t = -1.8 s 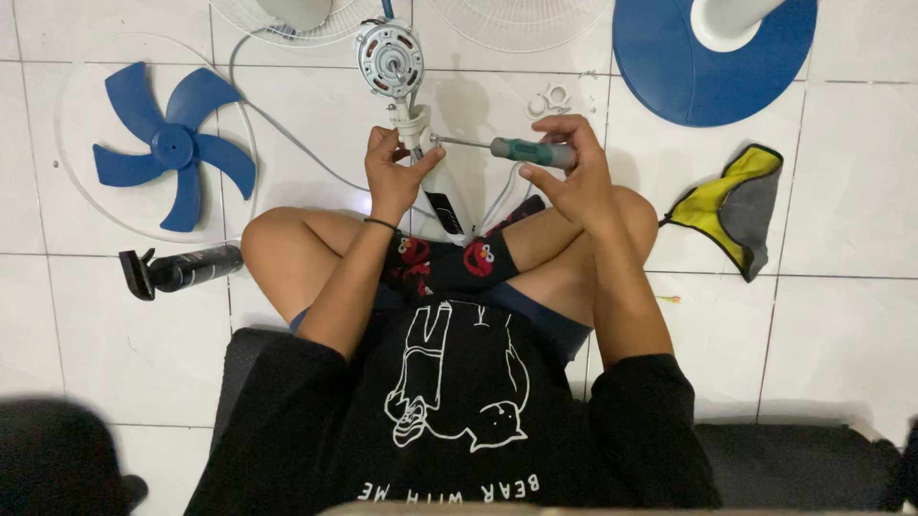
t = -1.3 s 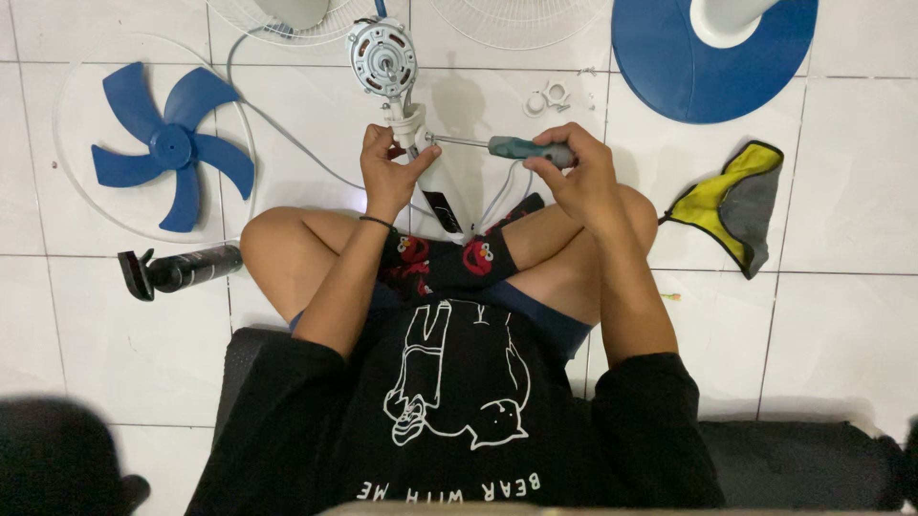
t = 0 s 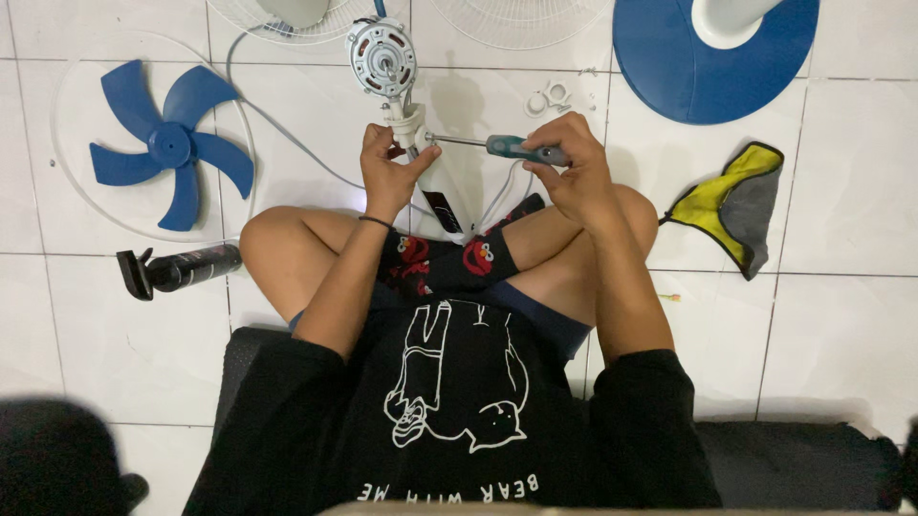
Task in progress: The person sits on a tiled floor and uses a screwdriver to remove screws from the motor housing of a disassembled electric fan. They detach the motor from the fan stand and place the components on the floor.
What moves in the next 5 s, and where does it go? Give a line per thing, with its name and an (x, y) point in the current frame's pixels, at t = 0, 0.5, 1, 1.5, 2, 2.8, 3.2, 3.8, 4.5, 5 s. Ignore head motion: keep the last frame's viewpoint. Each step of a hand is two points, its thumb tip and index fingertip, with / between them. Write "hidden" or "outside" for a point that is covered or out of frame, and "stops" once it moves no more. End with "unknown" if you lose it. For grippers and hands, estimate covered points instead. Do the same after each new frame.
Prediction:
green and gray screwdriver: (505, 145) (510, 147) (508, 147) (508, 150) (508, 149) (514, 161) (522, 153) stops
silver fan motor: (383, 59) (388, 58) (388, 58) (385, 58) (385, 60) (385, 69) (392, 74) (375, 95) stops
left hand: (437, 150)/(418, 125) (439, 149)/(419, 131) (440, 149)/(419, 130) (438, 148)/(417, 132) (438, 150)/(417, 132) (386, 107)/(431, 122) (404, 116)/(438, 123) (414, 134)/(432, 119) stops
right hand: (523, 165)/(528, 143) (538, 133)/(543, 136) (526, 168)/(542, 134) (530, 146)/(540, 164) (523, 166)/(540, 138) (531, 167)/(536, 153) (538, 171)/(554, 142) (543, 172)/(560, 143) (538, 172)/(562, 141) (552, 148)/(554, 154)

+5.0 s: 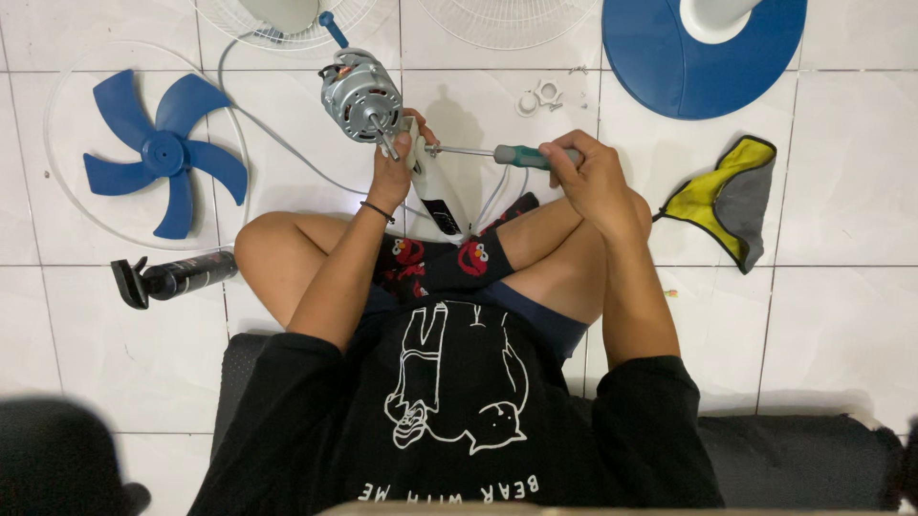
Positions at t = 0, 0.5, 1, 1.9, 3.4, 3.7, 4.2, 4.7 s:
right hand: (545, 150)/(547, 156) (549, 153)/(554, 137) (528, 173)/(547, 143) (545, 135)/(565, 124) (530, 167)/(552, 141) (554, 140)/(548, 155) (528, 176)/(538, 142) (527, 182)/(533, 160)

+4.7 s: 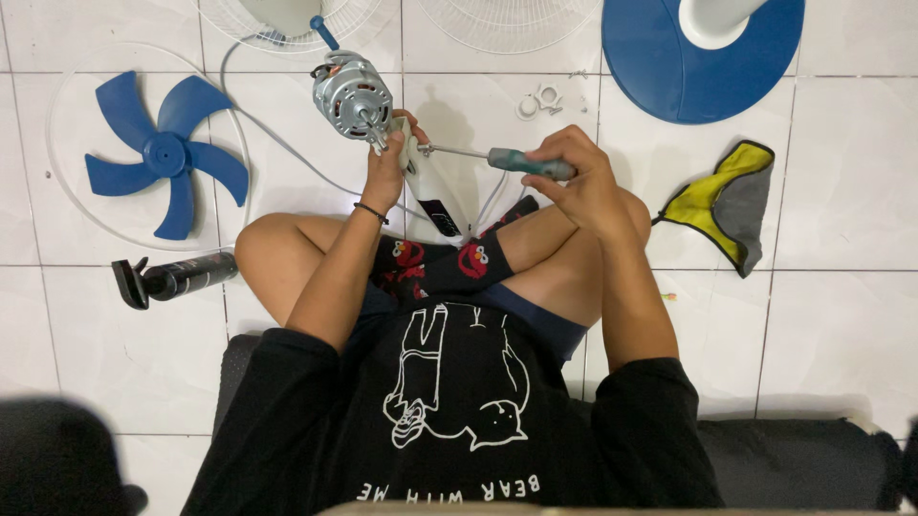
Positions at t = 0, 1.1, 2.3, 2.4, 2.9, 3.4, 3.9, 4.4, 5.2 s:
green and gray screwdriver: (505, 159) (510, 158) (518, 150) (519, 148) (518, 147) (518, 146) (516, 153) (521, 146) (481, 134)
silver fan motor: (353, 97) (362, 88) (374, 82) (370, 91) (368, 88) (367, 87) (366, 87) (365, 87) (352, 85)
right hand: (525, 181)/(531, 159) (553, 143)/(550, 170) (538, 169)/(554, 147) (542, 168)/(558, 133) (547, 165)/(564, 141) (549, 151)/(551, 139) (546, 146)/(549, 145) (543, 165)/(562, 153) (486, 154)/(489, 150)

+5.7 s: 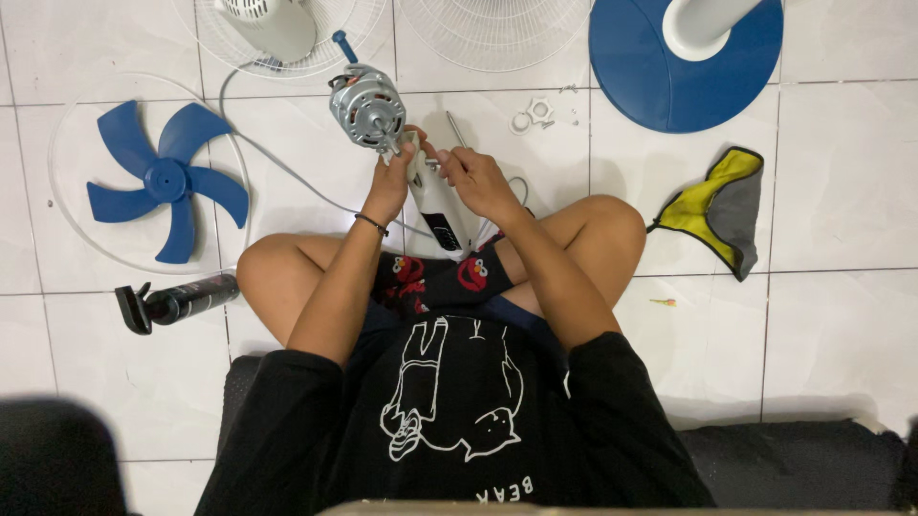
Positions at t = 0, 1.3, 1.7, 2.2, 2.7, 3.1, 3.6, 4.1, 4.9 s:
silver fan motor: (367, 107) (380, 103) (381, 104) (383, 99) (383, 99) (382, 99) (387, 98) (391, 99) (397, 95)
long metal screw: (433, 162) (433, 169) (435, 168) (432, 167) (435, 169) (434, 168) (439, 170) (444, 172) (480, 150)
left hand: (410, 144)/(422, 137) (416, 144)/(430, 144) (417, 145)/(431, 144) (416, 143)/(431, 143) (417, 143)/(432, 144) stops
right hand: (443, 154)/(447, 175) (441, 173)/(442, 166) (438, 166)/(448, 170) (435, 171)/(451, 173) (438, 176)/(439, 165) (435, 172)/(443, 169) (439, 169)/(448, 176) (443, 178)/(440, 163) (490, 146)/(495, 141)

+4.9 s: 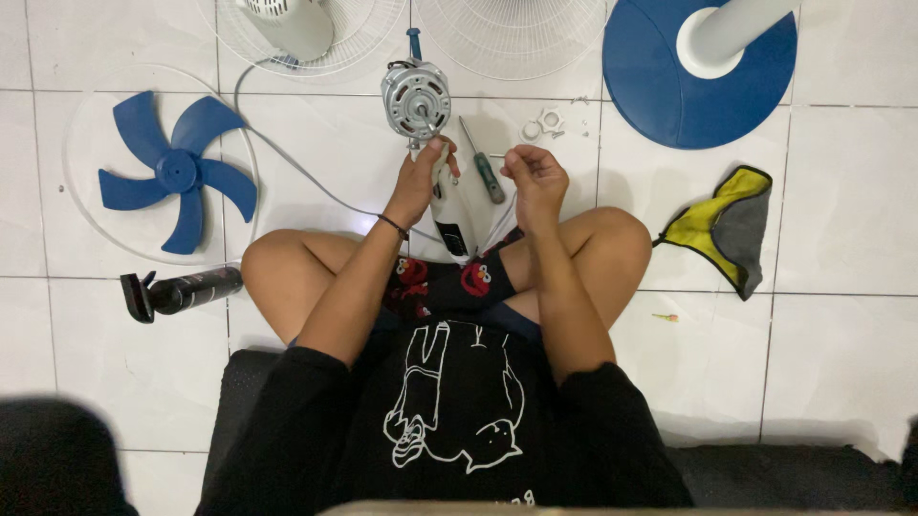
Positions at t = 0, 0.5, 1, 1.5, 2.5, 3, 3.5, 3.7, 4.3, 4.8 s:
silver fan motor: (416, 99) (400, 99) (399, 99) (410, 106) (443, 127) (431, 136) (455, 121) (474, 111) (515, 124) (557, 114)
white fan neck with black control panel: (448, 209) (444, 206) (447, 204) (444, 197) (464, 220) (467, 220) (469, 220) (472, 218) (485, 218) (477, 222)
long metal screw: (496, 158) (524, 156) (517, 160) (508, 177) hidden hidden hidden hidden hidden hidden
left hand: (436, 139)/(454, 153) (423, 137)/(443, 151) (423, 138)/(443, 150) (433, 147)/(446, 134) (466, 182)/(471, 162) (469, 188)/(475, 173) (481, 199)/(470, 161) (492, 200)/(466, 154) (503, 209)/(483, 190) (494, 214)/(478, 198)
right hand: (506, 154)/(511, 149) (527, 155)/(531, 149) (533, 149)/(533, 140) (423, 213)/(452, 148) (434, 174)/(444, 127) (423, 184)/(445, 98) (437, 166)/(454, 119) (458, 156)/(463, 131) (494, 168)/(504, 132) (524, 157)/(526, 132)

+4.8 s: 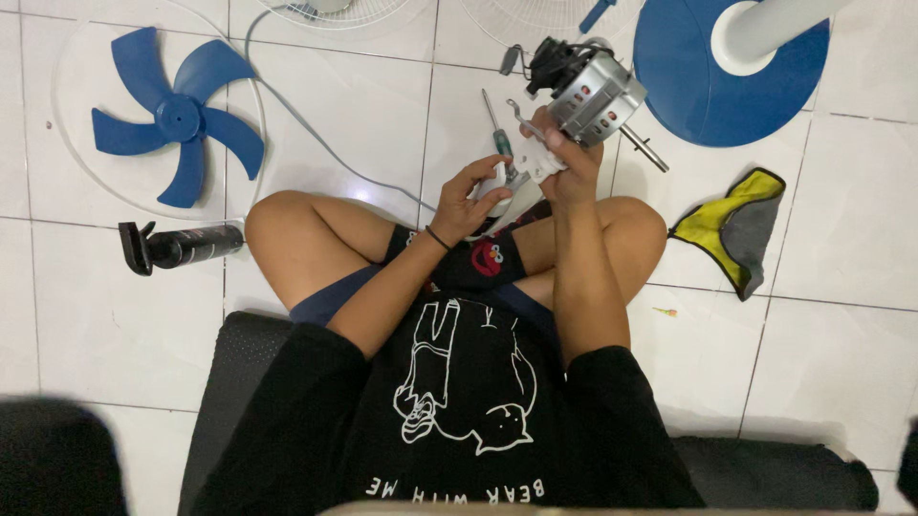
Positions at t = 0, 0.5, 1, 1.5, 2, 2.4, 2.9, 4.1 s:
silver fan motor: (591, 96) (588, 122) (581, 115) (579, 115) (587, 118) (584, 118) (577, 118) (496, 89)
white fan neck with black control panel: (489, 201) (476, 208) (472, 204) (473, 205) (476, 208) (473, 207) (472, 204) (443, 183)
left hand: (506, 195)/(492, 176) (481, 200)/(467, 183) (469, 196)/(453, 177) (472, 198)/(456, 179) (480, 204)/(466, 185) (474, 202)/(460, 184) (471, 198)/(453, 181) (411, 147)/(394, 136)
right hand: (552, 138)/(555, 112) (543, 158)/(547, 139) (541, 145)/(546, 129) (546, 146)/(542, 129) (559, 157)/(553, 133) (556, 158)/(550, 143) (547, 149)/(541, 134) (475, 113)/(475, 111)

